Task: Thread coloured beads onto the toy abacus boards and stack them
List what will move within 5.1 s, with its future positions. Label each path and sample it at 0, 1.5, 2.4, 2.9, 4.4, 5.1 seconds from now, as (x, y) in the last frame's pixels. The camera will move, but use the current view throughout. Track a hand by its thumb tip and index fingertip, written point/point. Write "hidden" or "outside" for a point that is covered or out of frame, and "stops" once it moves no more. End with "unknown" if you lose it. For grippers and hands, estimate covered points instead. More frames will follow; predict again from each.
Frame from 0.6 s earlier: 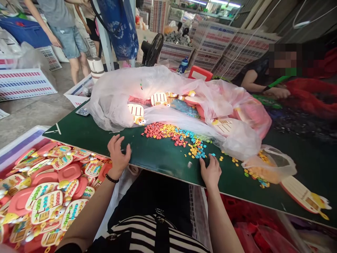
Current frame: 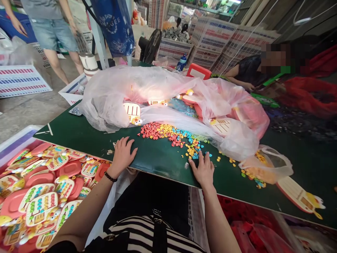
cream and red duck abacus board: (157, 101) (156, 116) (164, 158) (167, 159) (172, 161) (172, 161)
left hand: (136, 147)/(134, 140) (154, 105)/(150, 104) (168, 181)/(170, 168) (170, 177)/(171, 168) (183, 183)/(181, 158) (183, 182)/(179, 161)
right hand: (190, 158)/(199, 151) (192, 154)/(196, 148) (171, 145)/(167, 144) (175, 154)/(171, 150) (182, 144)/(178, 143) (189, 146)/(184, 143)

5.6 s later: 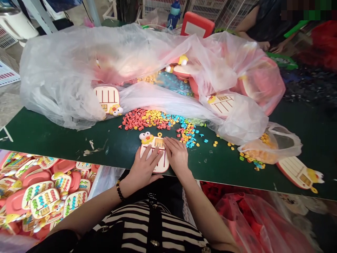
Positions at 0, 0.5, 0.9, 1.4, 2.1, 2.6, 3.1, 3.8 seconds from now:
left hand: (162, 176)/(162, 153) (163, 177)/(158, 151) (153, 165)/(148, 144) (154, 165)/(153, 151) (151, 165)/(154, 155) (160, 172)/(160, 154) (159, 171)/(159, 153) (161, 171)/(157, 147)
right hand: (165, 144)/(162, 138) (158, 154)/(152, 145) (158, 151)/(154, 146) (161, 150)/(158, 146) (150, 150)/(143, 140) (174, 134)/(171, 133) (169, 147)/(165, 143) (177, 128)/(174, 129)

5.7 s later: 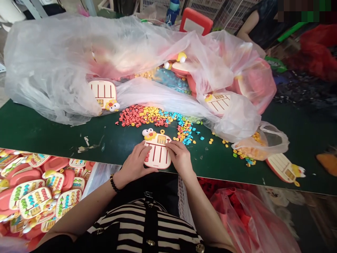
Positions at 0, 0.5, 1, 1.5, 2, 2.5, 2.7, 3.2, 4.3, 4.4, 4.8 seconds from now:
left hand: (156, 168)/(152, 148) (156, 168)/(151, 147) (161, 168)/(157, 145) (160, 164)/(159, 147) (160, 164)/(160, 149) stops
right hand: (167, 146)/(162, 145) (151, 142)/(147, 143) (150, 120)/(145, 113) (164, 122)/(159, 115) (162, 118)/(156, 117) (160, 117)/(156, 119) (160, 120)/(156, 120) (162, 118)/(159, 116) (169, 140)/(165, 134) stops

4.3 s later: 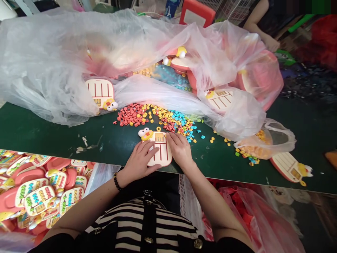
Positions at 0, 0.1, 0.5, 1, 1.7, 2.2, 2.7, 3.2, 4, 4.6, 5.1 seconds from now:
small yellow bead: hidden hidden hidden hidden hidden hidden (191, 125) (167, 136) (153, 162) hidden hidden
left hand: (160, 164)/(159, 150) (160, 164)/(159, 150) (159, 164)/(159, 150) (160, 164)/(159, 150) (160, 164)/(159, 149) (159, 164)/(156, 142) (160, 168)/(161, 149) (161, 173)/(160, 150) (161, 167)/(158, 150) (162, 170)/(162, 145) (167, 168)/(161, 144)
right hand: (168, 140)/(164, 134) (169, 141)/(163, 134) (169, 140)/(164, 136) (167, 139)/(162, 135) (166, 143)/(162, 139) (162, 141)/(158, 136) (191, 129)/(187, 127) (170, 137)/(166, 134) (157, 153)/(152, 144) (194, 136)/(192, 133) (168, 144)/(163, 136)

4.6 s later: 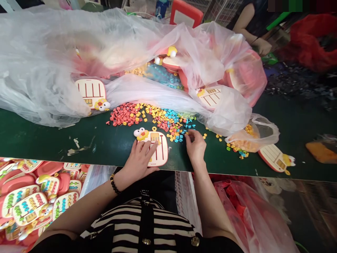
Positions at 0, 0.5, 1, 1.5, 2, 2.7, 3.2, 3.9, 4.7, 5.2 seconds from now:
left hand: (158, 167)/(157, 143) (162, 165)/(155, 142) (154, 161)/(154, 146) (160, 167)/(155, 149) (160, 165)/(156, 149) (160, 168)/(155, 143) (162, 169)/(163, 145) (160, 156)/(160, 145) (149, 146)/(156, 147) (157, 162)/(155, 145)
right hand: (187, 133)/(186, 130) (162, 141)/(157, 134) (151, 153)/(147, 138) (179, 123)/(176, 122) (164, 142)/(161, 135) (165, 146)/(161, 143) (167, 130)/(164, 127) (180, 133)/(176, 130) (161, 147)/(154, 141) (170, 142)/(165, 137)

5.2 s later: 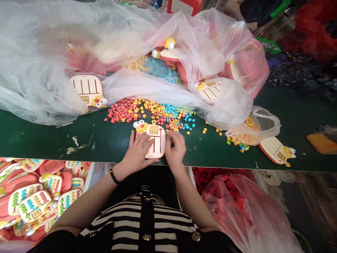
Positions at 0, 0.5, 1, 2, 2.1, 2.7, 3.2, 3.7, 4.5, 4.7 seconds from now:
small blue bead: hidden (185, 134) (176, 135) (158, 136) (158, 137) (157, 144) (157, 150) stops
left hand: (157, 158)/(155, 141) (162, 157)/(160, 141) (163, 155)/(159, 140) (160, 157)/(162, 137) (161, 158)/(162, 135) (159, 156)/(161, 150) (167, 158)/(164, 137) (166, 156)/(162, 144) (164, 160)/(164, 138) (165, 157)/(161, 141)
right hand: (170, 137)/(165, 132) (183, 133)/(182, 129) (162, 132)/(159, 125) (164, 126)/(160, 124) (162, 126)/(159, 124) (160, 140)/(160, 129) (180, 130)/(177, 127) (162, 135)/(160, 126) (186, 125)/(185, 121) (173, 126)/(171, 124)

